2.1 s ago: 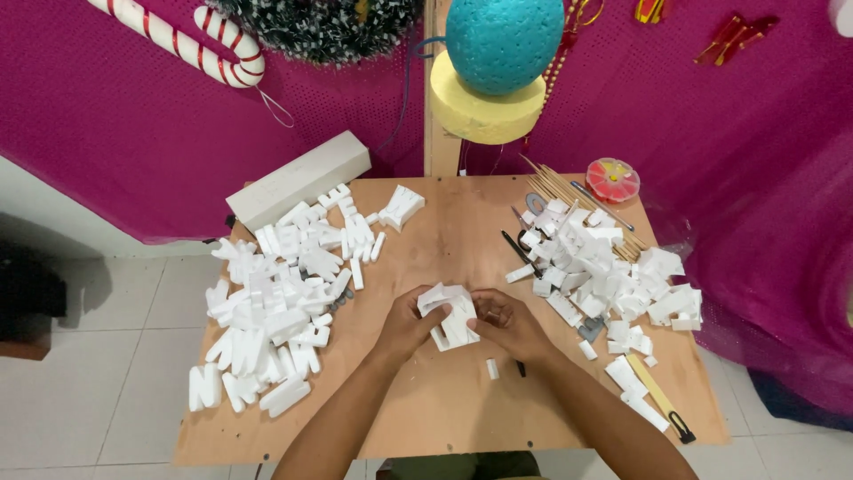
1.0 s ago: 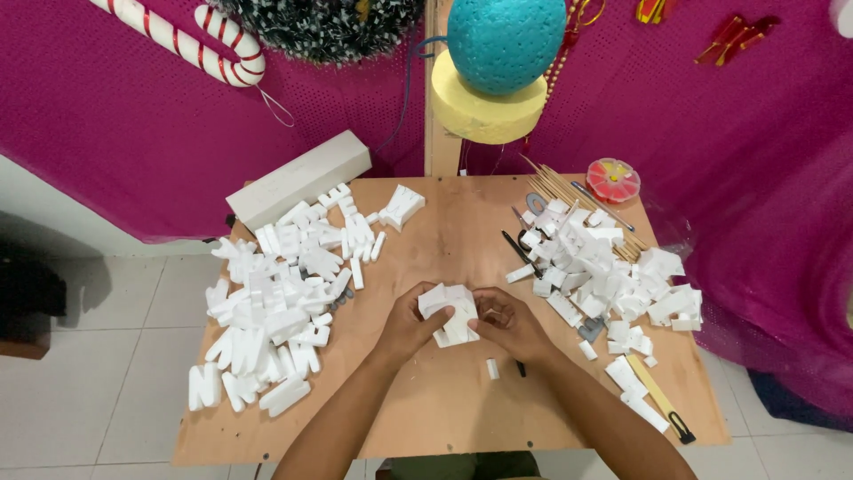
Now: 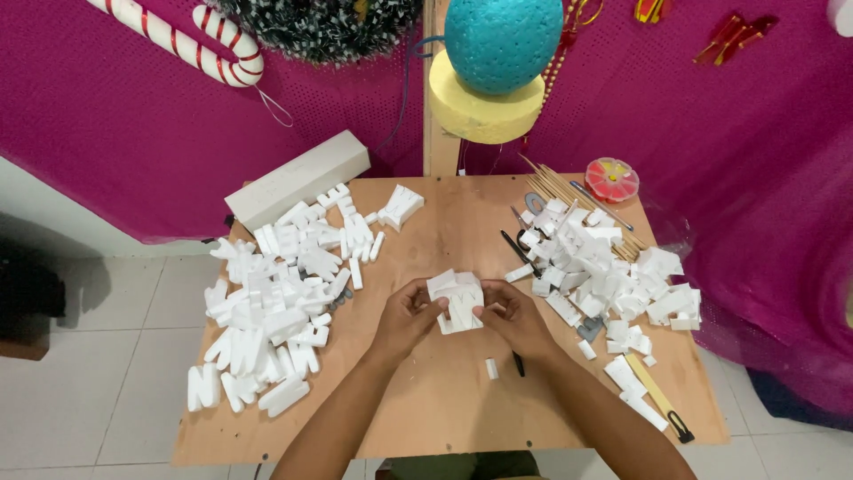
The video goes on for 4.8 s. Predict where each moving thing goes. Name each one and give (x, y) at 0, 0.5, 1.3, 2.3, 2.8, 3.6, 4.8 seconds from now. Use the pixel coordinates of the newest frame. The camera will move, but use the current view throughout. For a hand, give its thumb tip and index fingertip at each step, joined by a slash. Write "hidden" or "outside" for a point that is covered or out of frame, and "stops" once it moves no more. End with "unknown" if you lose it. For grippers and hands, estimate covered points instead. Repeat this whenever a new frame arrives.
white foam block with letter-shaped cutout: (456, 300) (455, 300) (446, 315) (447, 311) (452, 299) (456, 299) (521, 281)
left hand: (450, 301)/(446, 285) (451, 307)/(447, 289) (458, 311)/(448, 285) (453, 306)/(443, 280) (454, 308)/(442, 276) (457, 314)/(448, 286) (517, 291)/(505, 251)
right hand: (472, 312)/(476, 284) (473, 310)/(475, 284) (465, 325)/(465, 294) (467, 319)/(468, 290) (471, 312)/(475, 285) (472, 306)/(478, 279) (466, 296)/(483, 256)

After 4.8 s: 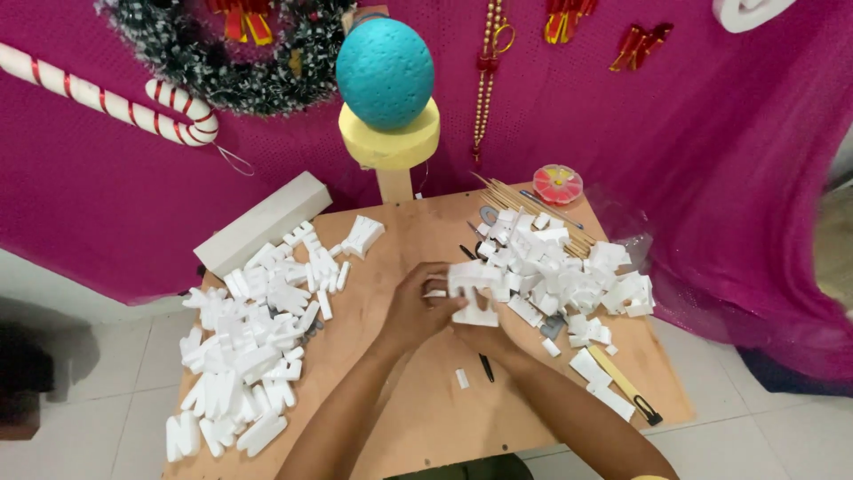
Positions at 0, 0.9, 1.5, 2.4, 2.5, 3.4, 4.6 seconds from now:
white foam block with letter-shaped cutout: (476, 291) (555, 269) stops
white foam letter M: hidden (430, 291) (428, 284) (431, 280) (428, 275) (424, 244) (398, 238)
left hand: (464, 301)/(450, 264) (388, 305)/(387, 304) (379, 296)/(383, 286) (373, 293)/(381, 284) (371, 291)/(378, 282) (373, 259)/(379, 246) (387, 235)/(390, 225)
right hand: (426, 312)/(438, 272) (437, 301)/(445, 275) (437, 293)/(441, 269) (444, 284)/(444, 261) (441, 281)/(442, 254) (434, 267)/(424, 244) (405, 239)/(407, 227)

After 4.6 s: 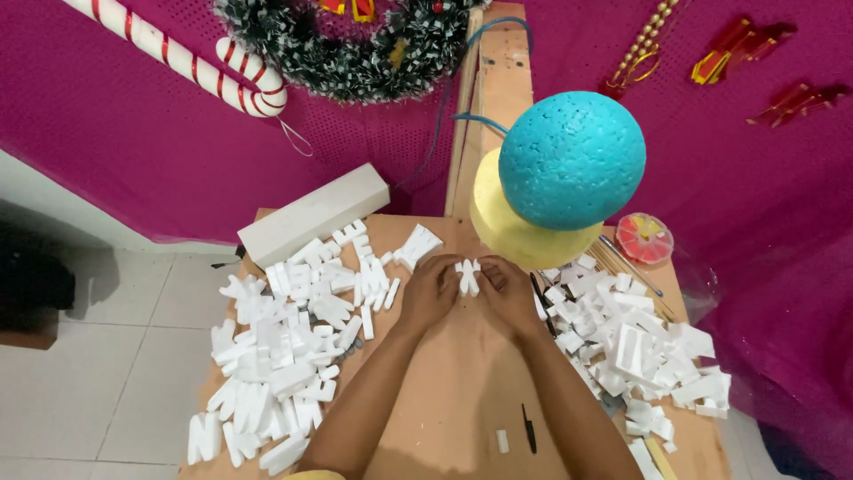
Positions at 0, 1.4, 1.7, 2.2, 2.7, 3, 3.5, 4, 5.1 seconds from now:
left hand: (459, 274)/(462, 260) (452, 274)/(457, 267) (452, 275)/(457, 268) (453, 276)/(457, 269) (453, 278)/(457, 271) (451, 279)/(454, 273) stops

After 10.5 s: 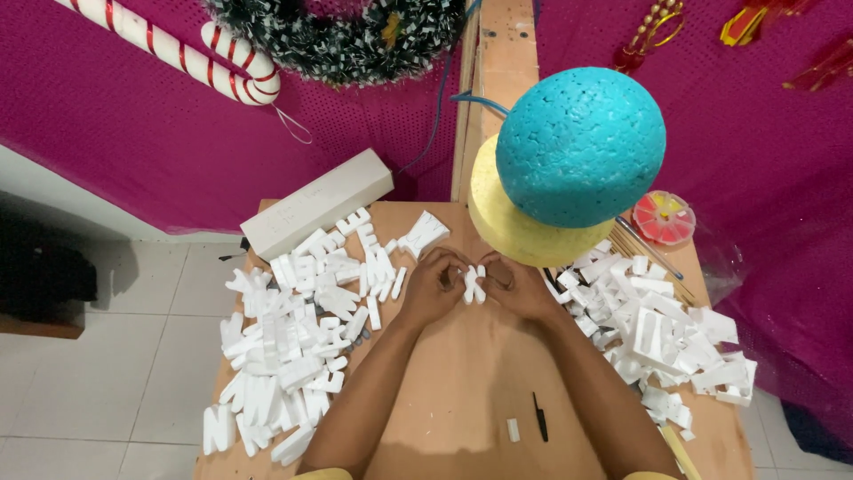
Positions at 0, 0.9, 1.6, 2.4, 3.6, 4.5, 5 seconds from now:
right hand: (480, 283)/(481, 259) (474, 270)/(480, 252) (477, 272)/(477, 247) (477, 275)/(476, 249) (476, 276)/(475, 250) (487, 267)/(473, 253) (501, 260)/(493, 235)

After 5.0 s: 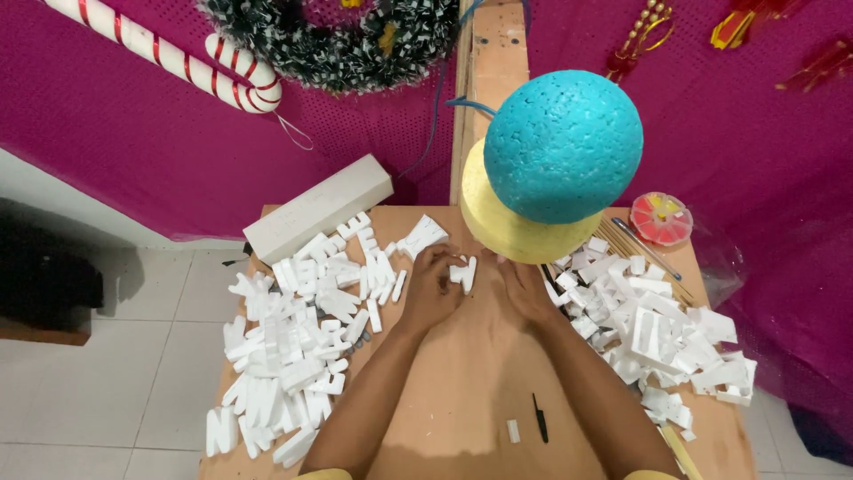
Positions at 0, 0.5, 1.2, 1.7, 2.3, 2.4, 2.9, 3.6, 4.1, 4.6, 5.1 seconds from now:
white foam letter M: (462, 273) (464, 269) (462, 260) (462, 256) (470, 262) (470, 264) (473, 268) stops
left hand: (455, 283)/(464, 269) (457, 274)/(460, 260) (460, 287)/(462, 261) (452, 270)/(453, 255) (445, 265)/(460, 258) (454, 264)/(458, 257) (462, 270)/(465, 260) stops
right hand: (499, 261)/(491, 237) (495, 269)/(474, 250) (496, 269)/(473, 252) (488, 266)/(479, 249) (485, 277)/(476, 257) (486, 278)/(477, 261) (478, 269)/(475, 250) stops

